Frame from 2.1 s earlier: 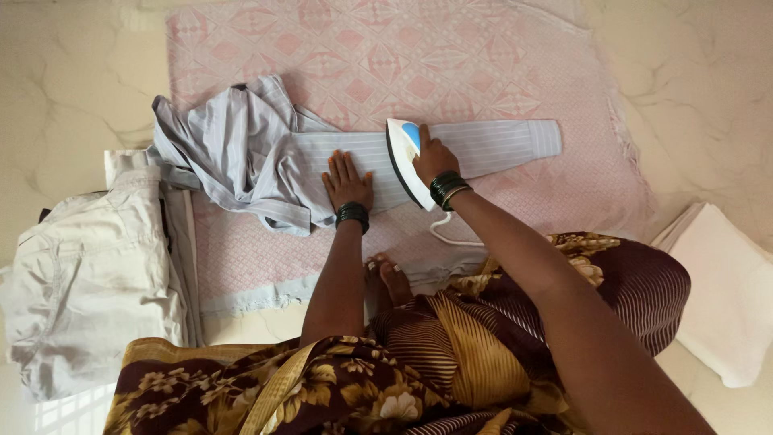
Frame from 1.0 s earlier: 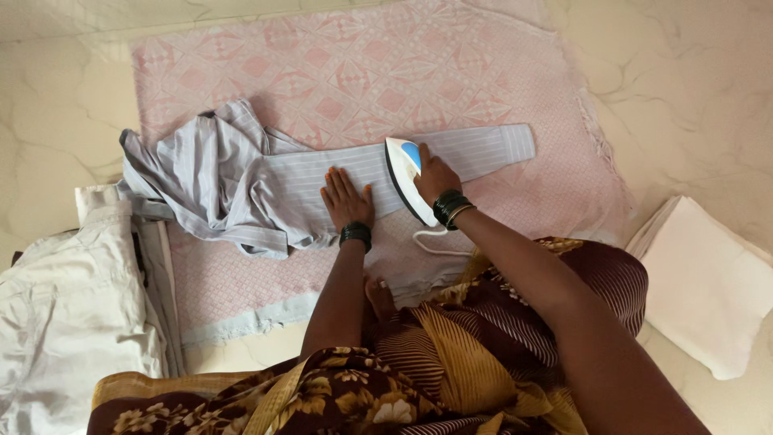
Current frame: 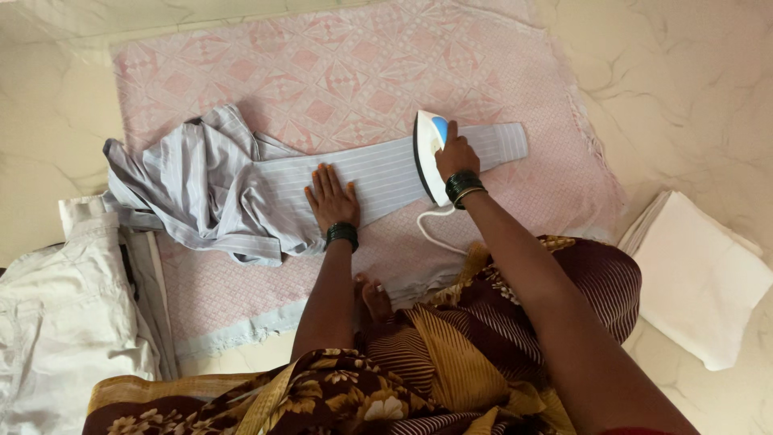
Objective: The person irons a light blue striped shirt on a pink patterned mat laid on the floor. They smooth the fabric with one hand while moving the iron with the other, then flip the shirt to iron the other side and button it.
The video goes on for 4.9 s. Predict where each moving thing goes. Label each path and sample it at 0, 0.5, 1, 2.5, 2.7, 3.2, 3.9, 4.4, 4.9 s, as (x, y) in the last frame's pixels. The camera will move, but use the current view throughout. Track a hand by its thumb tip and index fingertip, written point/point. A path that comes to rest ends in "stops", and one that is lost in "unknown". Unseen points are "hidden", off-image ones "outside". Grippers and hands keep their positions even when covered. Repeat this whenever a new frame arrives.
white and blue electric iron: (435, 156) (442, 162) (456, 151) (487, 153) (499, 164) (527, 153) (508, 152) (500, 150) (489, 145)
left hand: (350, 182)/(328, 165) (348, 183)/(325, 166) (348, 183)/(326, 166) (348, 185)/(329, 168) (349, 185)/(328, 167) (346, 186)/(325, 168) (345, 183)/(325, 165) (322, 186)/(302, 169) (318, 183)/(297, 165)
right hand: (437, 150)/(455, 121) (447, 157)/(463, 127) (462, 144)/(482, 116) (498, 143)/(516, 121) (507, 150)/(525, 125) (533, 144)/(557, 127) (507, 132)/(530, 134) (500, 126)/(525, 128) (488, 124)/(511, 127)

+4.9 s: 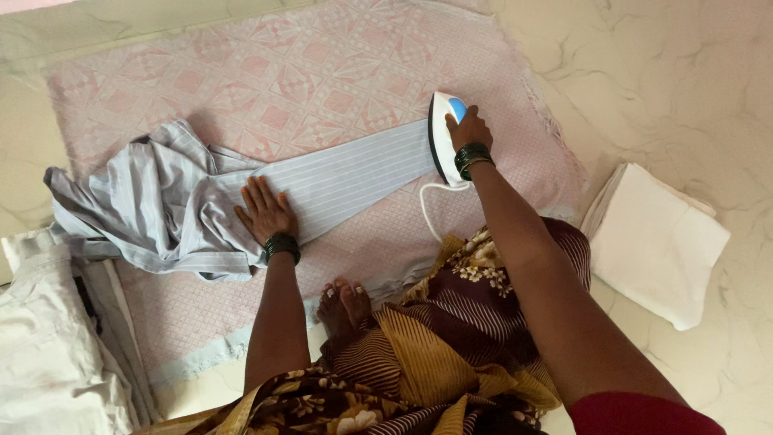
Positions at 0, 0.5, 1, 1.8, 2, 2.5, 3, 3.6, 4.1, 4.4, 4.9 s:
white and blue electric iron: (451, 138) (429, 150) (426, 151) (404, 150) (397, 163) (383, 149) (370, 159) (335, 177) (324, 175) (321, 189) (289, 194)
light blue striped shirt: (205, 203) (205, 203) (205, 203) (205, 203) (205, 203) (205, 203) (205, 203) (205, 203) (205, 203) (205, 203) (186, 205)
left hand: (281, 192)/(257, 175) (279, 191)/(256, 176) (279, 190)/(256, 173) (280, 190)/(255, 174) (279, 189)/(256, 174) (280, 189)/(256, 175) (279, 189)/(256, 174) (281, 188)/(257, 173) (281, 188)/(257, 173) (274, 186)/(256, 172) (188, 187)/(203, 168)
right hand: (446, 117)/(470, 118) (424, 131)/(447, 129) (420, 130)/(444, 126) (397, 132)/(421, 128) (389, 147)/(413, 142) (374, 130)/(398, 125) (361, 142)/(384, 137) (322, 166)/(345, 153) (310, 163)/(332, 150) (309, 182)/(329, 165) (277, 188)/(296, 170)

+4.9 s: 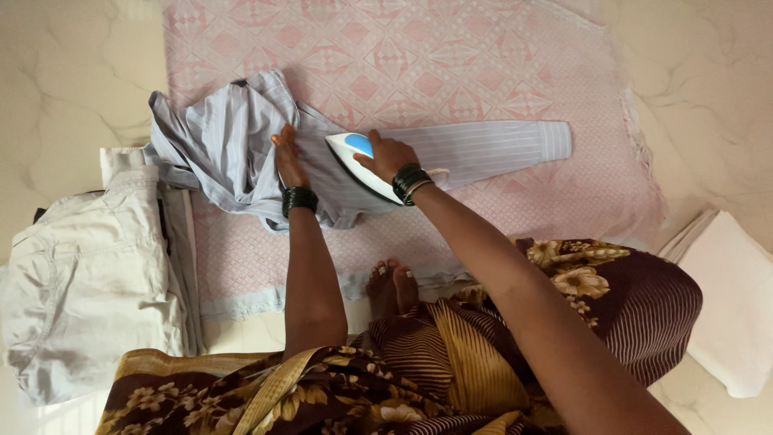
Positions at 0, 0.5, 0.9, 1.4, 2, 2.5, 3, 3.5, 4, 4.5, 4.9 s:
white and blue electric iron: (365, 164) (321, 162) (346, 207) (349, 187) (426, 162) (437, 158) (513, 140) (544, 134) (556, 171) (584, 139) (609, 145)
left hand: (270, 138)/(285, 122) (260, 143)/(277, 124) (261, 135)/(278, 121) (293, 147)/(307, 130) (318, 140)/(315, 133) (399, 161)/(386, 139) (398, 160)/(379, 136) (396, 163)/(376, 140) stops
right hand: (355, 156)/(376, 142) (310, 157)/(330, 142) (343, 196)/(360, 180) (348, 175)/(370, 166) (426, 141)/(452, 137) (422, 141)/(447, 137) (492, 121)/(518, 123) (509, 116)/(533, 118) (518, 154)/(542, 149) (539, 126)/(565, 126) (584, 127)/(608, 136)

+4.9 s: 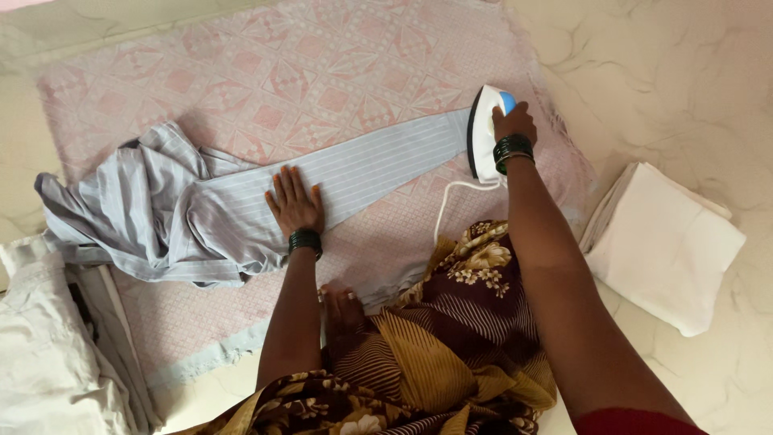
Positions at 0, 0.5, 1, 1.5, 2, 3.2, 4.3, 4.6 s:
white and blue electric iron: (490, 133) (520, 144) (520, 144) (520, 144) (520, 144) (416, 135) (350, 175) (309, 198)
light blue striped shirt: (199, 207) (205, 206) (209, 202) (210, 201) (208, 148) (226, 183) (231, 188) (231, 188)
left hand: (315, 186)/(291, 167) (273, 187)/(250, 170) (233, 198)/(228, 185) (245, 193)/(234, 175) (171, 115)/(174, 93) (271, 158)/(270, 135) (328, 182)/(319, 165) (293, 172)/(294, 157)
right hand: (494, 109)/(519, 112) (473, 108)/(481, 84) (463, 121)/(453, 114) (491, 101)/(485, 92) (511, 50)/(503, 43) (429, 117)/(442, 98) (370, 157)/(376, 123) (332, 179)/(330, 145)

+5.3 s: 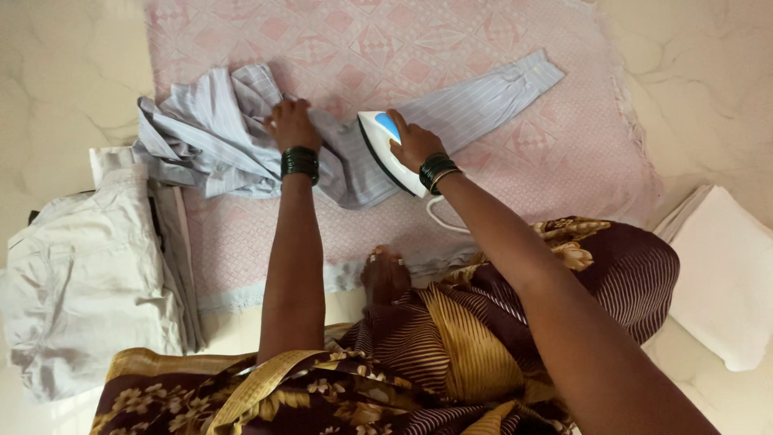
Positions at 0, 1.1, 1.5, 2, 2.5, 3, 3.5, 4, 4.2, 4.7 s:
white and blue electric iron: (391, 150) (376, 174) (352, 165) (346, 168) (348, 183) (365, 171) (396, 148) (446, 125) (445, 123) (464, 103)
left hand: (303, 123)/(307, 107) (325, 140)/(322, 128) (302, 135)/(318, 127) (312, 136)/(323, 132) (299, 142)/(320, 128) (303, 143)/(318, 131) (354, 163)/(347, 146) (354, 167)/(345, 143) (382, 154)/(371, 130) (375, 155)/(357, 133)
right hand: (391, 143)/(392, 110) (371, 166)/(372, 131) (340, 154)/(354, 120) (333, 156)/(345, 121) (338, 174)/(342, 139) (357, 160)/(361, 125) (392, 134)/(402, 101) (445, 115)/(456, 77) (442, 119)/(451, 79) (466, 99)/(471, 60)

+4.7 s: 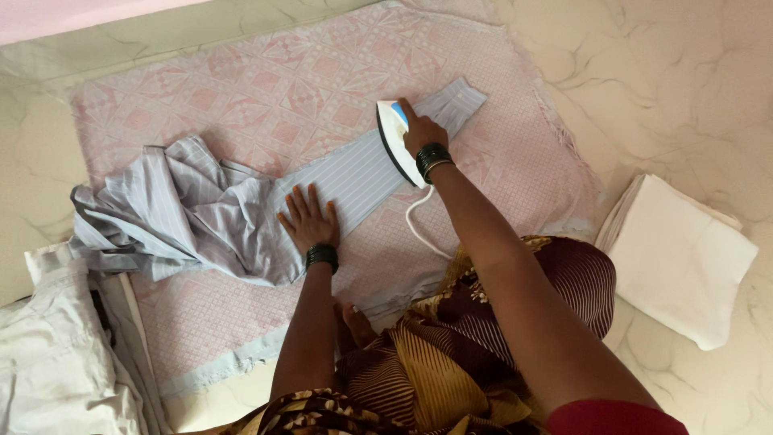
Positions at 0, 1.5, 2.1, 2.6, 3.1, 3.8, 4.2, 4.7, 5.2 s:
white and blue electric iron: (401, 141) (461, 135) (488, 137) (523, 166) (520, 179) stops
light blue striped shirt: (233, 213) (233, 213) (233, 213) (233, 213) (233, 213) (246, 203) (359, 196) (366, 194) (367, 198)
left hand: (329, 202)/(309, 184) (332, 208)/(310, 189) (333, 208)/(311, 189) (253, 205)/(201, 196) (301, 158)/(285, 142) (264, 164)/(224, 151) (441, 259)/(453, 231) (339, 207)/(333, 173) (280, 131)/(286, 138)
right hand: (407, 134)/(403, 98) (464, 134)/(484, 104) (490, 132)/(513, 103) (524, 158)/(545, 130) (413, 195)/(411, 166) (391, 196)/(389, 175) (438, 135)/(451, 118) (427, 195)/(436, 151) (410, 185)/(412, 160)

